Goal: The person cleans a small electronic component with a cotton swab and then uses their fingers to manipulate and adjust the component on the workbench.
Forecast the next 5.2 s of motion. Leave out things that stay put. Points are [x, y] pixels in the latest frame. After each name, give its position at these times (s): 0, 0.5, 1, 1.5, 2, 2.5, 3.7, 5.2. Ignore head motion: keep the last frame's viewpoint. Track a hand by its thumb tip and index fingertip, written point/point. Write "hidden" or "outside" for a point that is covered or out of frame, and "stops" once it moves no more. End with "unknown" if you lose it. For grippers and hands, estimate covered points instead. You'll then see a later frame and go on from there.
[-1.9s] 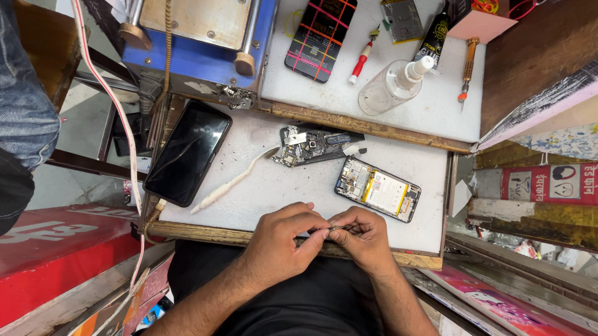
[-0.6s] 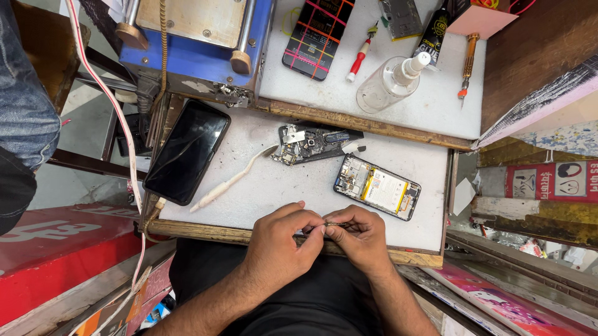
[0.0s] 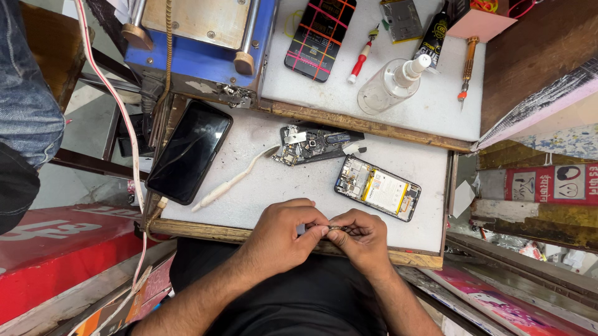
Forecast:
small circuit board: [342, 229] [344, 230] [340, 226] [342, 225] [342, 224] [335, 227] [340, 227] [346, 216]
thin metal blade tool: [304, 230] [306, 227] [303, 244] [309, 246] [308, 243] hidden [307, 217] [320, 222]
right hand: [330, 233]/[331, 226] [333, 237]/[335, 231] [336, 231]/[341, 224] [337, 229]/[340, 224] [336, 228]/[337, 224] [328, 229]/[332, 223] [333, 231]/[333, 227] [344, 223]/[342, 212]

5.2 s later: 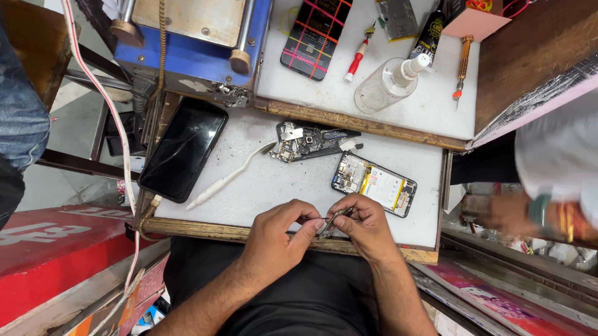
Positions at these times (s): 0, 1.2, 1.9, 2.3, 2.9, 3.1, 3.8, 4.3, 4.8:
left hand: [320, 222]/[315, 216] [313, 222]/[323, 205] [313, 218]/[324, 201] [325, 215]/[326, 200] [309, 216]/[314, 210] [318, 214]/[321, 212] [320, 210]/[318, 210] [329, 218]/[329, 220] [332, 224]/[334, 212]
right hand: [338, 220]/[336, 210] [337, 217]/[331, 208] [334, 217]/[329, 205] [335, 209]/[332, 201] [326, 211]/[327, 203] [331, 212]/[331, 204] [330, 213]/[331, 204] [339, 217]/[338, 208] [343, 218]/[342, 213]

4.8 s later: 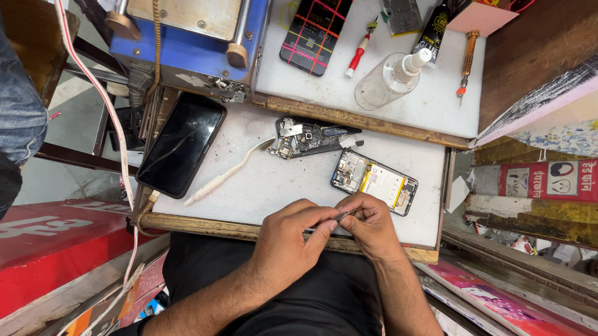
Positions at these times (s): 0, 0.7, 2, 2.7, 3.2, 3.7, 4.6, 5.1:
small circuit board: [347, 215] [345, 214] [344, 219] [344, 221] [345, 219] [347, 219] [338, 215] [334, 209]
thin metal blade tool: [314, 227] [315, 227] [329, 229] [310, 236] [314, 234] [315, 228] [299, 222] [281, 228]
left hand: [333, 225]/[335, 213] [330, 225]/[332, 214] [329, 225]/[337, 218] [328, 232]/[331, 220] [333, 229]/[330, 218] [334, 223]/[334, 218] [311, 220]/[313, 212] [298, 225]/[292, 225]

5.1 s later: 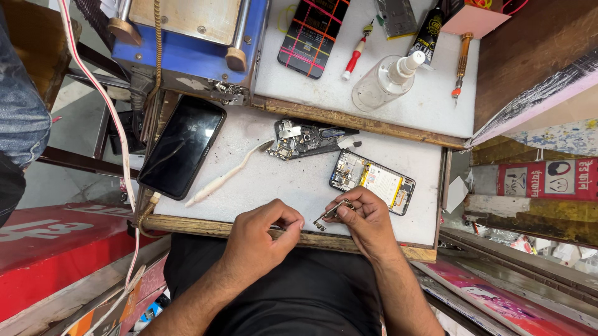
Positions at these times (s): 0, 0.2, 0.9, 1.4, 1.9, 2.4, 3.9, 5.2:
thin metal blade tool: [282, 227] [283, 227] [308, 222] [313, 217] [308, 214] [303, 210] [310, 222] [306, 220]
left hand: [299, 224]/[293, 224] [302, 222]/[304, 216] [326, 210]/[329, 202] [326, 208]/[329, 202] [324, 208]/[328, 206] [323, 216]/[323, 210] [324, 212]/[326, 202] [321, 213]/[324, 202]
right hand: [342, 209]/[340, 201] [341, 209]/[338, 201] [335, 214]/[332, 205] [335, 213]/[332, 207] [329, 216]/[328, 212] [325, 221]/[325, 217] [333, 216]/[333, 208] [329, 215]/[328, 210]

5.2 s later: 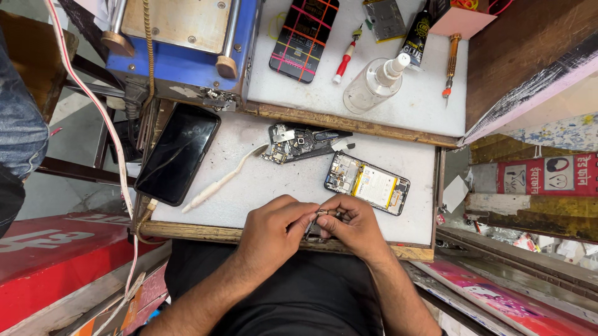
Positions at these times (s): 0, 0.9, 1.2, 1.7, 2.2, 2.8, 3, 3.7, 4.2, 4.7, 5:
thin metal blade tool: [297, 223] [294, 224] [295, 224] [294, 215] [295, 218] [296, 240] [296, 240] [295, 230] stops
left hand: [312, 216]/[315, 206] [309, 215]/[315, 205] [310, 214]/[314, 204] [314, 216]/[317, 209] [314, 219]/[319, 211] [310, 230]/[314, 216] [309, 230]/[314, 216] [311, 219]/[314, 209] stops

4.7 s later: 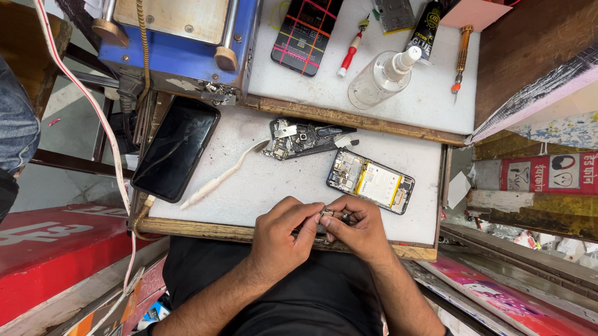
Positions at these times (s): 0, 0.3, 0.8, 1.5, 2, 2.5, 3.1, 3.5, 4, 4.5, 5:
thin metal blade tool: [299, 228] [300, 227] [299, 223] [298, 217] [296, 212] [300, 209] [300, 209] [297, 211] [305, 223] [298, 226] [299, 229]
left hand: [316, 215]/[320, 204] [316, 214]/[321, 203] [317, 212]/[323, 201] [319, 214]/[323, 206] [319, 216]/[325, 210] [319, 218]/[326, 211] [319, 217]/[326, 213] [317, 213]/[327, 205] [305, 222]/[313, 209] [314, 214]/[319, 204] [318, 215]/[321, 206]

